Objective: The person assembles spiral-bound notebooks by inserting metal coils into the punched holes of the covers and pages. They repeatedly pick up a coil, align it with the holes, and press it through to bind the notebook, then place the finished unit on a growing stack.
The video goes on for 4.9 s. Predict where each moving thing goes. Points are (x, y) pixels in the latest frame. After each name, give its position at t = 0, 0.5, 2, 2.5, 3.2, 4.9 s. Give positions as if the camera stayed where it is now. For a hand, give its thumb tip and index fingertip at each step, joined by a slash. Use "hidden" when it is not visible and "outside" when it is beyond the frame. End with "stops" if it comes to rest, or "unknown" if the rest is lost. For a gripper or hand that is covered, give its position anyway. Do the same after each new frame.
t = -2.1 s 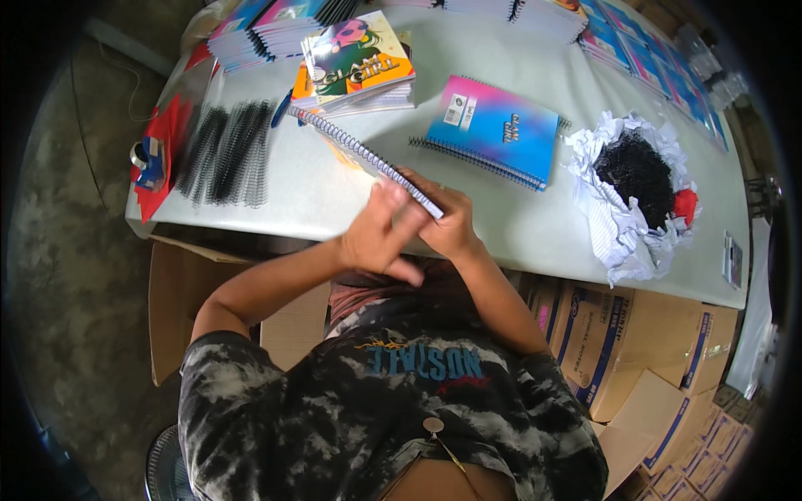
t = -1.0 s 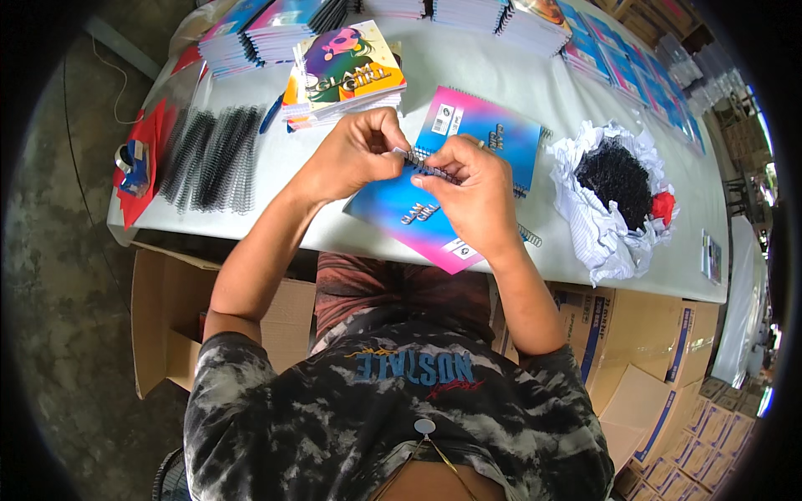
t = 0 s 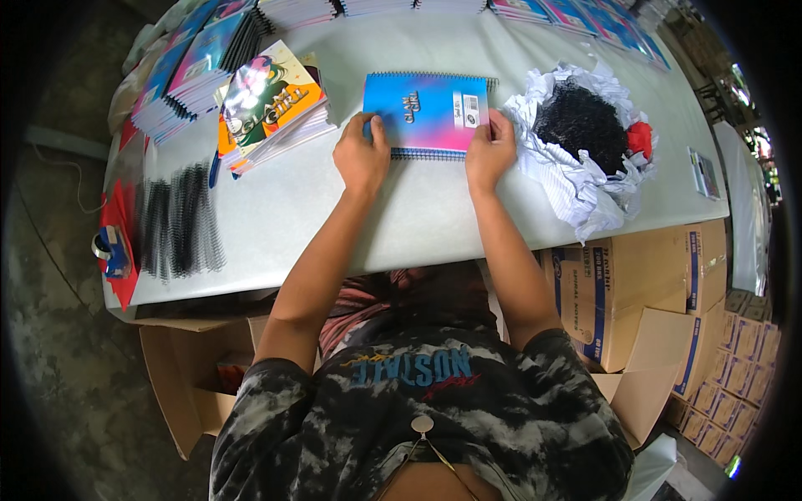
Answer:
Glam Girl notebook: (269, 95) (285, 118) (367, 173) (361, 176) (361, 177) (357, 186)
black spiral coil: hidden hidden (263, 171) (237, 229) (265, 173) (233, 185)
left hand: (377, 118)/(371, 115) (275, 180)/(276, 153) (252, 180)/(259, 183) (246, 155)/(264, 187) (259, 168)/(271, 194) (263, 184)/(261, 173)
right hand: (482, 124)/(488, 111) (448, 141)/(435, 132) (407, 174)/(402, 152) (404, 182)/(393, 165) (405, 186)/(396, 165) (402, 194)/(392, 175)

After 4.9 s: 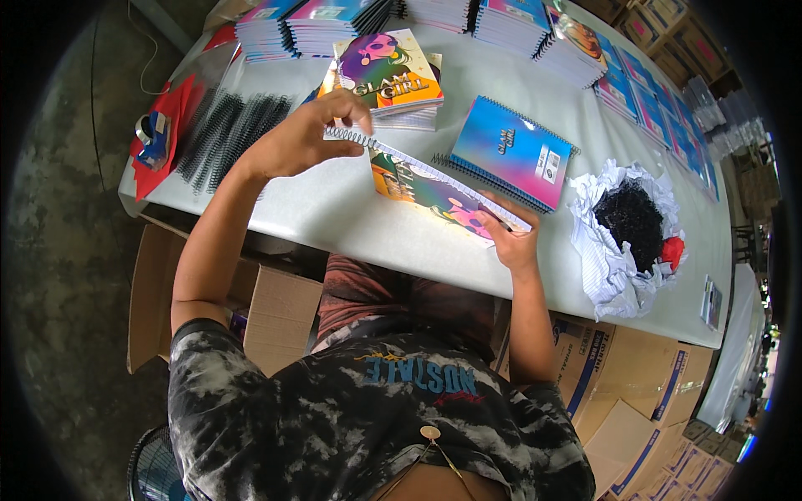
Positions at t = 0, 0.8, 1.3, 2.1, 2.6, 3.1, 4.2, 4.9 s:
Glam Girl notebook: (439, 190) (431, 198) (431, 205) (419, 214) (408, 222) (400, 234) (397, 225) (373, 190)
black spiral coil: (336, 133) (271, 177) (363, 154) (317, 147) (307, 171) (349, 198) (382, 214) (360, 171)
left hand: (366, 146)/(366, 136) (357, 149)/(363, 153) (352, 163)/(354, 145) (374, 251)/(355, 171) (377, 238)/(358, 172) (390, 239)/(350, 156) (396, 260)/(405, 205) (420, 308)/(430, 224)
right hand: (477, 215)/(477, 196) (473, 221)/(468, 200) (461, 223)/(457, 202) (454, 229)/(445, 209) (440, 236)/(435, 216) (437, 237)/(428, 218) (413, 244)/(408, 214) (412, 234)/(411, 201)

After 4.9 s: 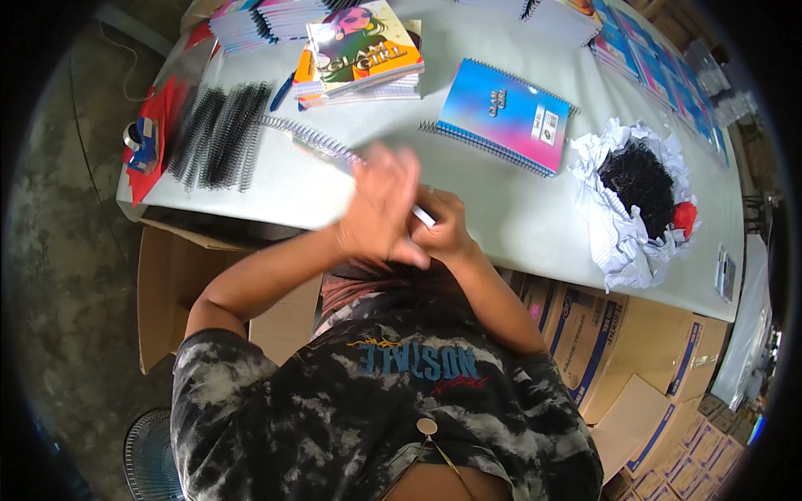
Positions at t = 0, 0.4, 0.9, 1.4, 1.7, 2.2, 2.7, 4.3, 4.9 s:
Glam Girl notebook: (351, 165) (391, 154) (435, 200) (506, 63) (505, 104) (500, 111) stops
Glam Girl notebook: (361, 45) (361, 45) (361, 45) (361, 45) (361, 45) (374, 77) (394, 164) (395, 168) (382, 178)
black spiral coil: (336, 148) (388, 141) (441, 143) (549, 139) (503, 140) (482, 143) stops
black spiral coil: hidden hidden hidden hidden hidden hidden hidden (285, 136) (272, 117)
left hand: (413, 286)/(414, 196) (440, 265)/(411, 182) (412, 145)/(420, 136) (418, 73)/(392, 34) (447, 98)/(441, 81) (360, 133)/(362, 112) (336, 170)/(336, 135) (306, 136)/(297, 132) (354, 194)/(331, 129)
right hand: (398, 208)/(391, 173) (397, 206)/(405, 155) (432, 157)/(441, 154) (585, 104)/(592, 95) (538, 151)/(569, 141) (527, 157)/(506, 138) (445, 175)/(443, 159) (442, 178)/(438, 154) (433, 191)/(418, 172)

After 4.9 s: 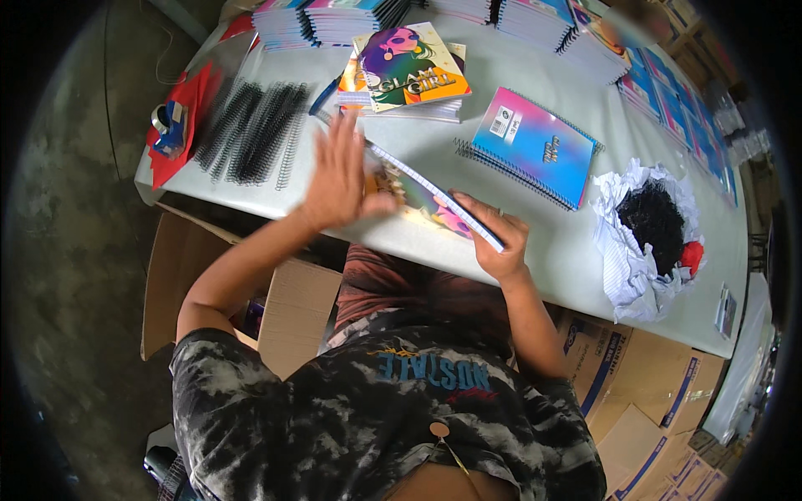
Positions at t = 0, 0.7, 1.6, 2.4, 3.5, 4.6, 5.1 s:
Glam Girl notebook: (426, 197) (428, 217) (412, 215) (399, 180) (471, 251) (550, 137) (549, 143)
black spiral coil: (328, 120) (357, 167) (373, 181) (379, 158) (476, 177) (559, 107) (566, 115)
left hand: (398, 208)/(385, 142) (391, 278)/(390, 204) (412, 275)/(420, 208) (438, 288)/(443, 220) (457, 177)/(462, 168) (504, 112)/(491, 97) (492, 119)/(481, 127)
right hand: (473, 216)/(463, 196) (457, 232)/(449, 213) (454, 234)/(444, 212) (437, 230)/(432, 201) (480, 187)/(481, 196) (589, 180)/(599, 176) (596, 181)/(585, 183)

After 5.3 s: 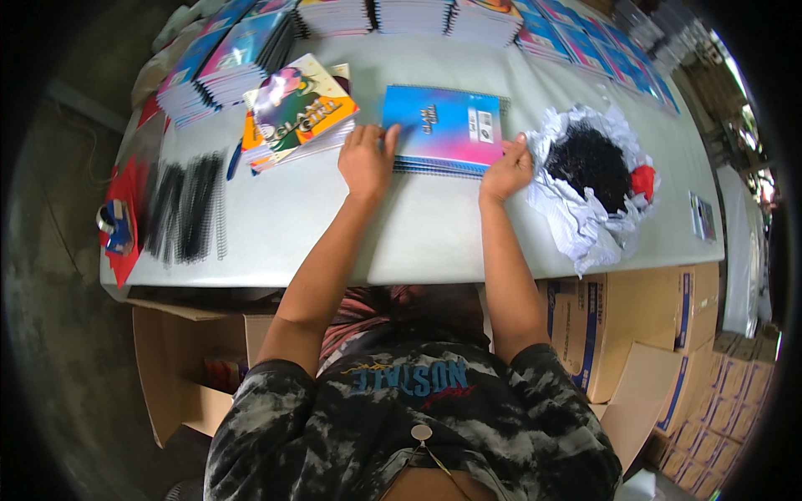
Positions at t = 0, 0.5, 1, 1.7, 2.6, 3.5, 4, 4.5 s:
Glam Girl notebook: (299, 104) (352, 219) (384, 186) (384, 180) (388, 185) (377, 200) (364, 216) (339, 234)
black spiral coil: hidden hidden (232, 222) (238, 238) (288, 167) (283, 177) (273, 189) (237, 213)
left hand: (389, 130)/(377, 133) (285, 230)/(292, 210) (225, 180)/(214, 186) (217, 177)/(227, 189) (285, 168)/(289, 181) (292, 184)/(289, 162) (279, 203)/(279, 182) (306, 246)/(231, 197)
right hand: (520, 137)/(504, 143) (434, 173)/(384, 198) (427, 194)/(425, 178) (422, 189)/(418, 167) (421, 192)/(416, 172) (413, 211)/(402, 192) (409, 222)/(389, 208) (379, 241)/(361, 225)

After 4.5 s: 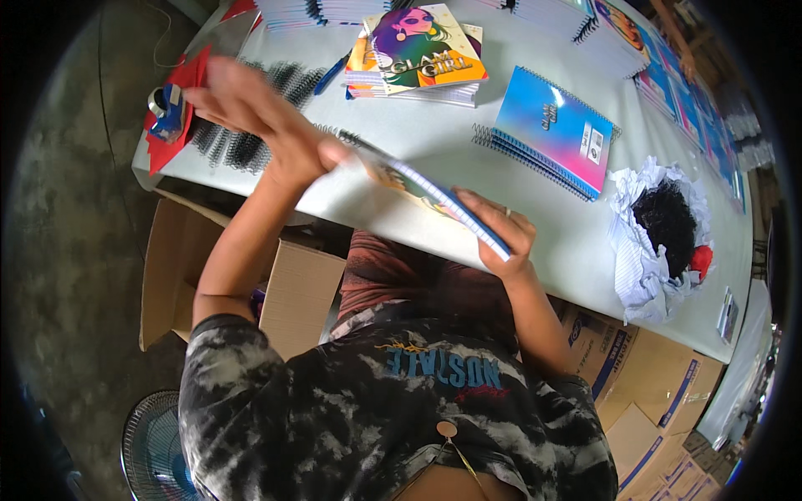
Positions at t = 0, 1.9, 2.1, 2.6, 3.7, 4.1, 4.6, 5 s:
Glam Girl notebook: (424, 194) (412, 197) (429, 213) (430, 227) (477, 235) (484, 236) (476, 246) (471, 251)
black spiral coil: (332, 133) (396, 176) (374, 160) (421, 213) (485, 174) (484, 170) (484, 186) (488, 216)
left hand: (394, 195)/(335, 113) (430, 274)/(436, 204) (418, 269)/(413, 194) (455, 266)/(443, 187) (465, 176)/(474, 158) (466, 178)/(469, 166) (468, 191)/(476, 177) (468, 205)/(468, 194)
right hand: (473, 218)/(465, 195) (459, 226)/(451, 201) (444, 227)/(437, 198) (436, 229)/(448, 181) (465, 211)/(484, 130) (480, 197)/(482, 191) (477, 201)/(485, 193) (472, 211)/(489, 200)

